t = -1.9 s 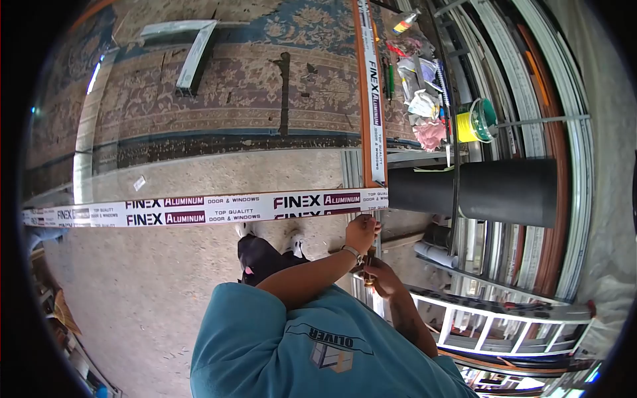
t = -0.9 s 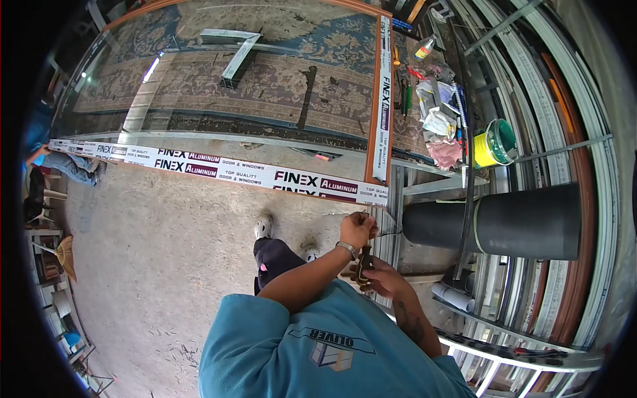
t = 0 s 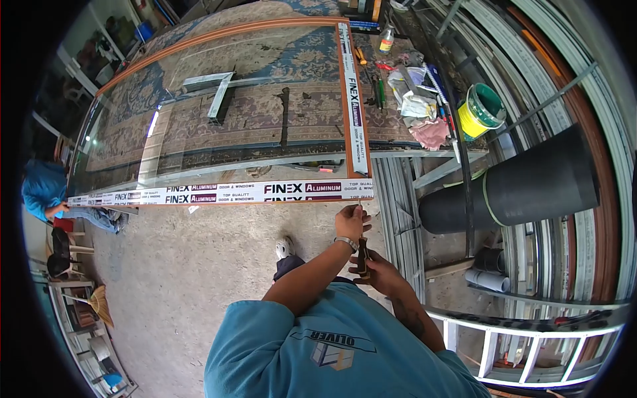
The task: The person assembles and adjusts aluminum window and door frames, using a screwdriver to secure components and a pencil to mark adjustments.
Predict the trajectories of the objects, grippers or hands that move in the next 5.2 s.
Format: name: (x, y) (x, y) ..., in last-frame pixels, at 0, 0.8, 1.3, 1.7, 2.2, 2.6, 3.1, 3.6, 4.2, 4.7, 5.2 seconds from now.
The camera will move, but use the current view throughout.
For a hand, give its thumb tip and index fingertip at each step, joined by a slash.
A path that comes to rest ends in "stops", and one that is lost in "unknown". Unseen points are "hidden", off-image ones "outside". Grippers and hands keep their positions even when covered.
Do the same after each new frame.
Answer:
screwdriver with black and yellow handle: (362, 248) (372, 265) (402, 214) (424, 154) (418, 94) (392, 91) (412, 100) (419, 129) (395, 102) (314, 135) (242, 311)
long brown aluminum rail with white FINEX tape: (181, 195) (186, 205) (180, 227) (174, 179) (197, 116) (199, 102) stops
left hand: (361, 207)/(362, 207) (346, 203)/(348, 200) (359, 239)/(360, 220) (355, 182)/(371, 169) (348, 175)/(353, 172) (298, 199)/(302, 194) (378, 135)/(381, 131) (384, 122)/(384, 121) (313, 184)/(304, 175) (325, 307)/(326, 308) (253, 342)/(257, 341)
right hand: (364, 260)/(360, 251) (369, 291)/(371, 276) (386, 235)/(394, 227) (396, 181)/(408, 163) (396, 111)/(405, 100) (378, 97)/(385, 94) (401, 108)/(404, 107) (412, 139)/(415, 137) (390, 116)/(392, 117) (319, 150)/(319, 140) (255, 311)/(246, 299)

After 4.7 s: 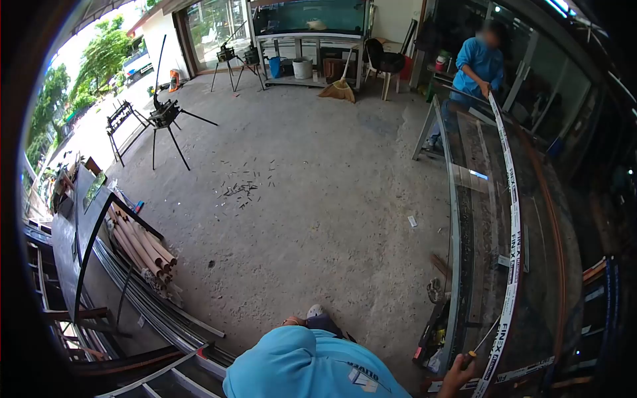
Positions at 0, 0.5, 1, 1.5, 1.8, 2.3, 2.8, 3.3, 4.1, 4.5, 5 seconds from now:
screwdriver with black and yellow handle: (473, 353) (344, 265) (340, 190) (342, 150) (361, 118) (385, 105) (431, 64) (434, 65) (454, 62) (469, 74) (482, 81)
left hand: (304, 324)/(301, 323) (297, 250)/(295, 252) (290, 234)/(288, 240) (314, 147)/(314, 151) (333, 130)/(334, 133) (340, 112)/(339, 116) (357, 93)/(356, 96) (383, 88)/(382, 90) (424, 77)/(424, 77) (456, 83)/(455, 84) (472, 88)/(473, 90)
right hand: (460, 357)/(467, 356) (344, 279)/(354, 273) (345, 194)/(348, 190) (348, 151)/(345, 151) (362, 120)/(365, 121) (387, 105)/(387, 108) (427, 65)/(429, 67) (434, 65)/(437, 66) (452, 61)/(455, 64) (466, 72)/(468, 76) (481, 79)/(482, 83)

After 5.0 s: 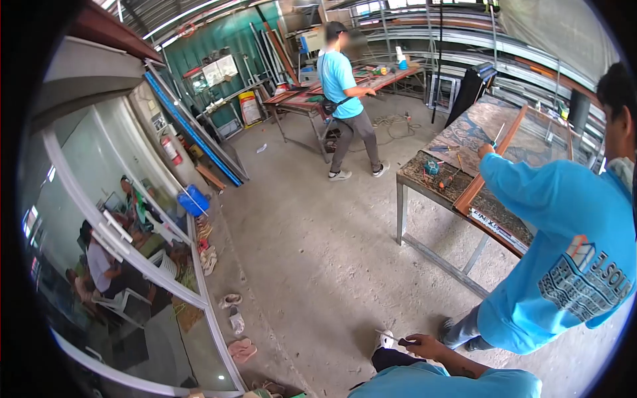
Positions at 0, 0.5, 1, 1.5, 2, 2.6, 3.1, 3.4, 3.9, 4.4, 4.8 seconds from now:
screwdriver with black and yellow handle: (400, 341) (391, 212) (390, 190) (401, 139) (394, 117) (390, 113) (385, 114) (407, 103) (413, 119) (412, 121) (412, 134)
left hand: (319, 383)/(315, 381) (317, 321)/(315, 325) (314, 231)/(311, 237) (329, 183)/(326, 189) (361, 151)/(359, 156) (368, 142)/(368, 147) (365, 139)/(363, 144) (366, 139)/(365, 144) (373, 146)/(370, 151) stops
right hand: (406, 348)/(407, 339) (391, 221)/(388, 221) (384, 193)/(386, 195) (394, 141)/(399, 144) (392, 118)/(390, 119) (387, 113)/(388, 116) (383, 113)/(387, 116) (404, 103)/(409, 105) (408, 119)/(413, 121) (406, 121)/(411, 124) (404, 134)/(406, 138)

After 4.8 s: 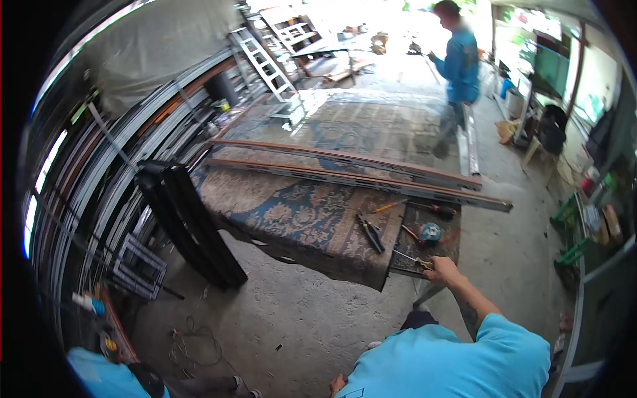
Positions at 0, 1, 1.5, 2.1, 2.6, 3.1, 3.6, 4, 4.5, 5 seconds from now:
screwdriver with black and yellow handle: (418, 261) (499, 224) (507, 231) (484, 199) (476, 210) (477, 207) (476, 200) (476, 200) (474, 205) (474, 207)
long brown aluminum rail with white FINEX tape: (348, 181) (348, 181) (402, 178) (374, 216) (369, 220) (366, 220) (352, 214) (331, 201) stops
left hand: (343, 373)/(344, 378) (436, 205)/(433, 202) (442, 192)/(442, 187) (433, 239)/(436, 233) (430, 241)/(433, 236) (434, 238)/(435, 234) (432, 240)/(433, 235) (461, 219)/(457, 219) (473, 218)/(472, 227) (471, 219)/(475, 227)
right hand: (427, 272)/(432, 266) (494, 231)/(492, 232) (500, 235)/(500, 237) (481, 205)/(480, 208) (474, 216)/(474, 220) (476, 213)/(473, 215) (475, 206)/(473, 207) (478, 206)/(473, 207) (473, 207)/(477, 211) (548, 143)/(554, 144)

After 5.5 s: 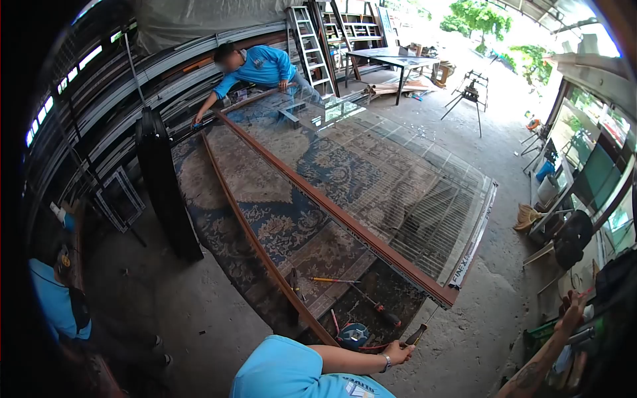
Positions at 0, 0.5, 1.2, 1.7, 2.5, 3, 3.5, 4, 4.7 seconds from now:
left hand: (415, 347)/(408, 349) (414, 343)/(407, 354) (408, 335)/(407, 345) (411, 335)/(409, 345) (413, 334)/(408, 343) (414, 340)/(403, 342) (416, 339)/(416, 342) (413, 332)/(418, 337) (418, 329)/(420, 330)
right hand: (564, 292)/(569, 286) (494, 319)/(489, 321) (415, 331)/(419, 331) (424, 328)/(419, 324) (419, 328)/(416, 328) (470, 356)/(470, 352) (504, 356)/(502, 353) (484, 304)/(479, 301) (468, 257)/(464, 260)

